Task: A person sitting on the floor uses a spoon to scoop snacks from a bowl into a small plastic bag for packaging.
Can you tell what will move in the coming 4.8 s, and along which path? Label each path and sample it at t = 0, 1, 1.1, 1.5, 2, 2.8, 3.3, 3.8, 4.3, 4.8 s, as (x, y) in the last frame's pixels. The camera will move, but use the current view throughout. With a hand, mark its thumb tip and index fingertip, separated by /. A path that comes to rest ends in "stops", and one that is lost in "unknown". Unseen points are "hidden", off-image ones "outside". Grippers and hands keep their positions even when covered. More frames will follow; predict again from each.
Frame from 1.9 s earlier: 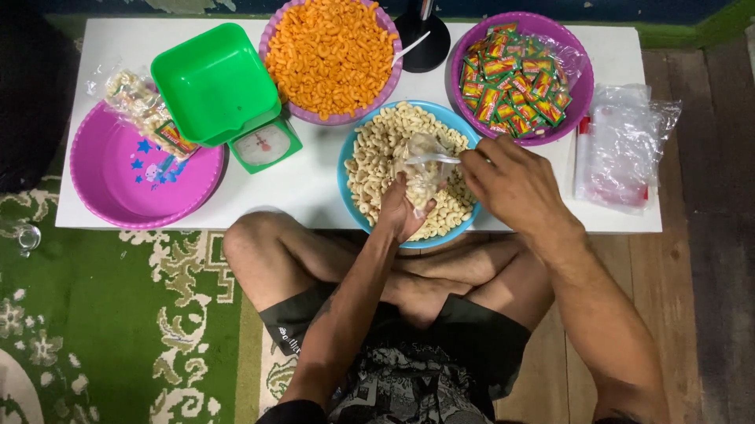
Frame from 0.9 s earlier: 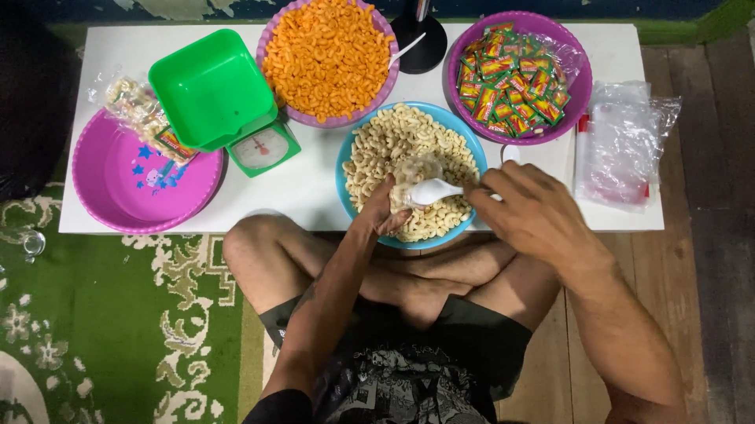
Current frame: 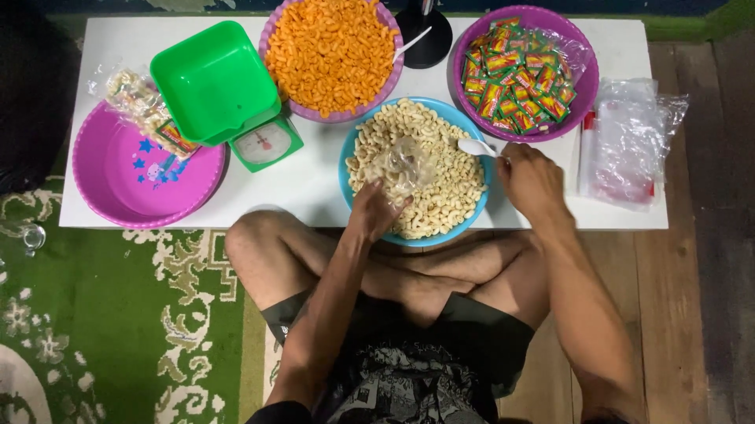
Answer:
small clear plastic bag of pale snacks: (399, 168) (399, 180) (399, 180) (408, 174) (401, 168) (412, 171) (407, 181) (409, 192) (408, 161) (422, 167)
white plastic spoon: (485, 150) (469, 146) (471, 152) (459, 154) (468, 150) (437, 166) (448, 186) (440, 180) (470, 163) (477, 158)
left hand: (376, 177)/(394, 163) (386, 189)/(392, 172) (384, 193)/(390, 177) (400, 177)/(397, 177) (397, 172)/(392, 161) (391, 172)/(404, 164) (380, 171)/(409, 177) (382, 173)/(413, 180) (401, 167)/(399, 167) (421, 192)/(407, 164)
right hand: (500, 163)/(507, 157) (480, 158)/(484, 157) (484, 163)/(486, 162) (474, 165)/(476, 162) (486, 165)/(483, 163) (461, 171)/(466, 175) (475, 187)/(487, 199) (464, 188)/(475, 192) (484, 177)/(488, 171) (448, 184)/(446, 150)

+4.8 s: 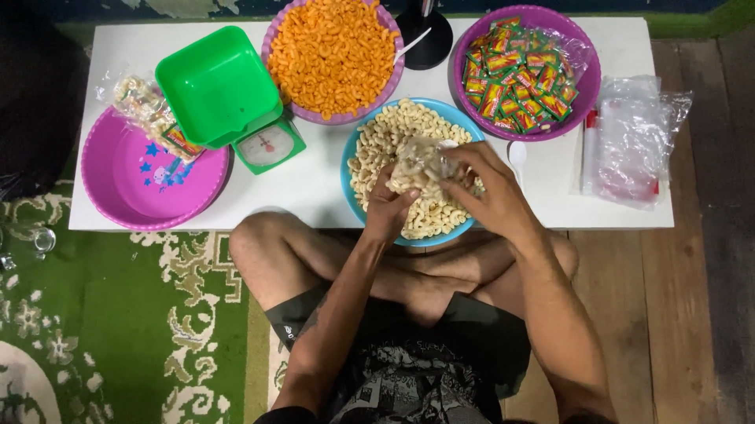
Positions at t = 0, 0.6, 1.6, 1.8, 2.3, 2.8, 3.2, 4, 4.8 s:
small clear plastic bag of pale snacks: (421, 166) (437, 175) (442, 178) (446, 176) (443, 166) (444, 171) (445, 160) (353, 124) (155, 66)
left hand: (420, 191)/(406, 164) (424, 171)/(421, 165) (461, 196)/(439, 166) (448, 160)/(453, 154) (421, 168)/(428, 163) (423, 174)/(423, 164) (431, 167)/(428, 134) (314, 118)/(315, 111) (89, 68)/(85, 50)
right hand: (446, 183)/(444, 149) (455, 187)/(451, 178) (439, 187)/(445, 172) (432, 189)/(447, 170) (442, 192)/(459, 151) (471, 174)/(474, 169) (468, 169)/(481, 133) (388, 113)/(384, 104) (205, 19)/(202, 18)

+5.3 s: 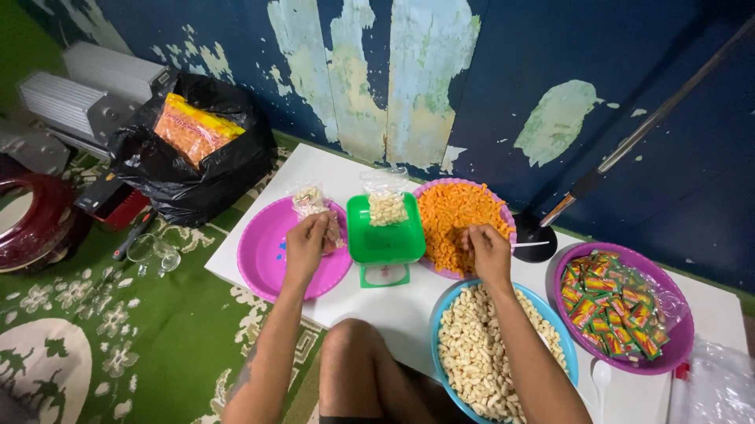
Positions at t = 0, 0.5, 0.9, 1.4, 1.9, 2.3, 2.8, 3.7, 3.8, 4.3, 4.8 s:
small clear plastic bag of pale snacks: (386, 201) (388, 202) (393, 205) (394, 220) (377, 204) (377, 204) (393, 203) outside outside (575, 391) (548, 386)
left hand: (325, 219)/(337, 217) (384, 200)/(372, 175) (397, 207)/(394, 190) (385, 211)/(385, 200) (334, 183)/(330, 166) (347, 189)/(335, 176) (381, 197)/(384, 194) (529, 370)/(535, 360) (534, 377)/(534, 366) (531, 360)/(540, 364) (533, 353)/(536, 365)
right hand: (474, 227)/(465, 237) (402, 223)/(411, 218) (386, 213)/(398, 205) (405, 207)/(399, 202) (436, 189)/(432, 187) (419, 188)/(416, 187) (419, 199)/(426, 174) outside outside outside/(597, 422) outside/(638, 423)

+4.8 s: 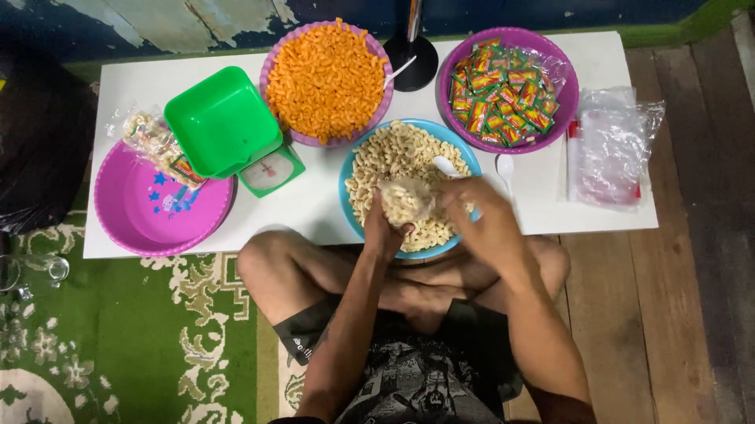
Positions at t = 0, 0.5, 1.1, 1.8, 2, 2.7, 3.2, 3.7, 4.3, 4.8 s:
small clear plastic bag of pale snacks: (406, 200) (387, 200) (397, 211) (406, 193) (405, 184) (404, 173) (426, 177) (418, 192) (392, 185) (393, 195)
white plastic spoon: (452, 171) (457, 172) (463, 149) (452, 167) (451, 167) (466, 156) (445, 175) (440, 190) (480, 169) (454, 187)
left hand: (379, 181)/(396, 188) (360, 195)/(382, 193) (366, 200)/(393, 199) (382, 190)/(387, 192) (382, 180)/(388, 181) (380, 174)/(376, 180) (401, 171)/(400, 177) (386, 178)/(409, 186) (360, 184)/(382, 183) (363, 198)/(383, 194)
right hand: (443, 203)/(442, 197) (473, 187)/(478, 183) (480, 160)/(481, 158) (463, 177)/(471, 178) (464, 178)/(466, 178) (489, 174)/(488, 169) (466, 182)/(471, 177) (470, 191)/(468, 193) (499, 178)/(506, 175) (467, 195)/(472, 194)

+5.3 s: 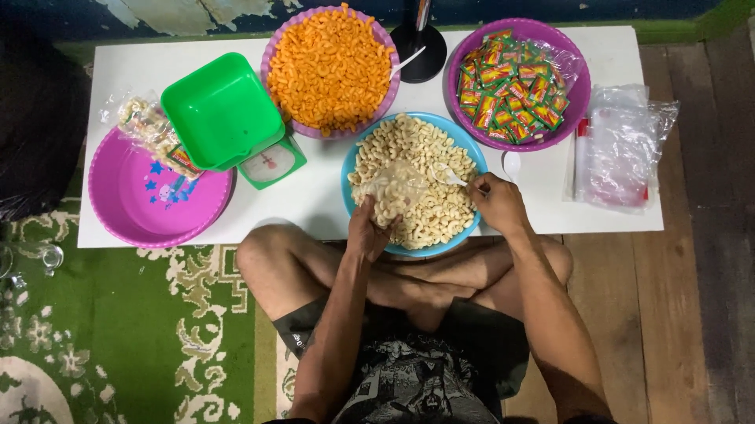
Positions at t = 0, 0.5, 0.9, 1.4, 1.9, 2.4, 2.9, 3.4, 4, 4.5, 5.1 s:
small clear plastic bag of pale snacks: (394, 191) (397, 192) (403, 182) (416, 189) (417, 194) (393, 190) (385, 199) (385, 200) (391, 189) (395, 185) (413, 177)
white plastic spoon: (457, 179) (464, 178) (477, 167) (444, 175) (445, 184) (485, 161) (452, 184) (442, 184) (458, 183) (459, 187) (459, 167)
left hand: (364, 193)/(384, 190) (370, 193)/(387, 190) (382, 178)/(387, 195) (394, 184)/(405, 187) (383, 181)/(412, 188) (363, 184)/(391, 183) (352, 197)/(380, 191) (354, 199)/(382, 192) (365, 190)/(386, 191) (373, 187)/(388, 189) (394, 171)/(384, 180)
right hand: (474, 191)/(475, 190) (481, 192)/(483, 194) (500, 182)/(504, 181) (462, 184)/(468, 178) (467, 188)/(471, 196) (502, 176)/(510, 172) (465, 197)/(469, 190) (452, 191)/(457, 190) (472, 193)/(479, 193) (474, 198)/(480, 200) (477, 182)/(485, 177)

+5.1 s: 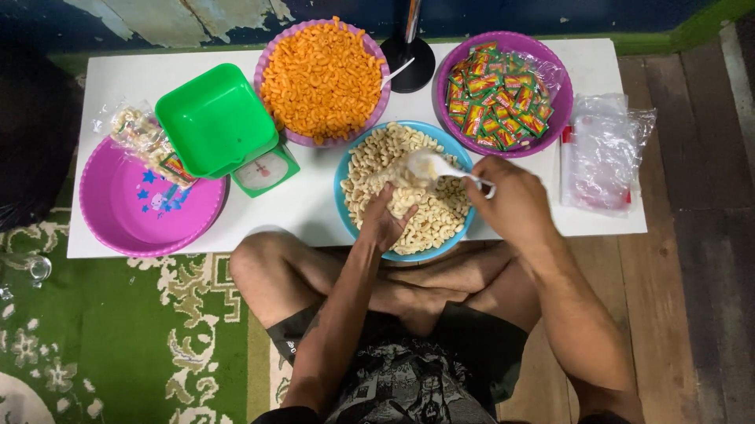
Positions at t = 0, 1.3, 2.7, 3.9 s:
white plastic spoon: (451, 171) (436, 190) (451, 178) (475, 158)
left hand: (388, 176)/(379, 187) (382, 185)/(407, 190) (378, 187)/(382, 187) (357, 184)/(388, 171)
right hand: (469, 185)/(476, 180) (462, 189)/(465, 198) (465, 185)/(471, 185) (495, 173)/(501, 166)

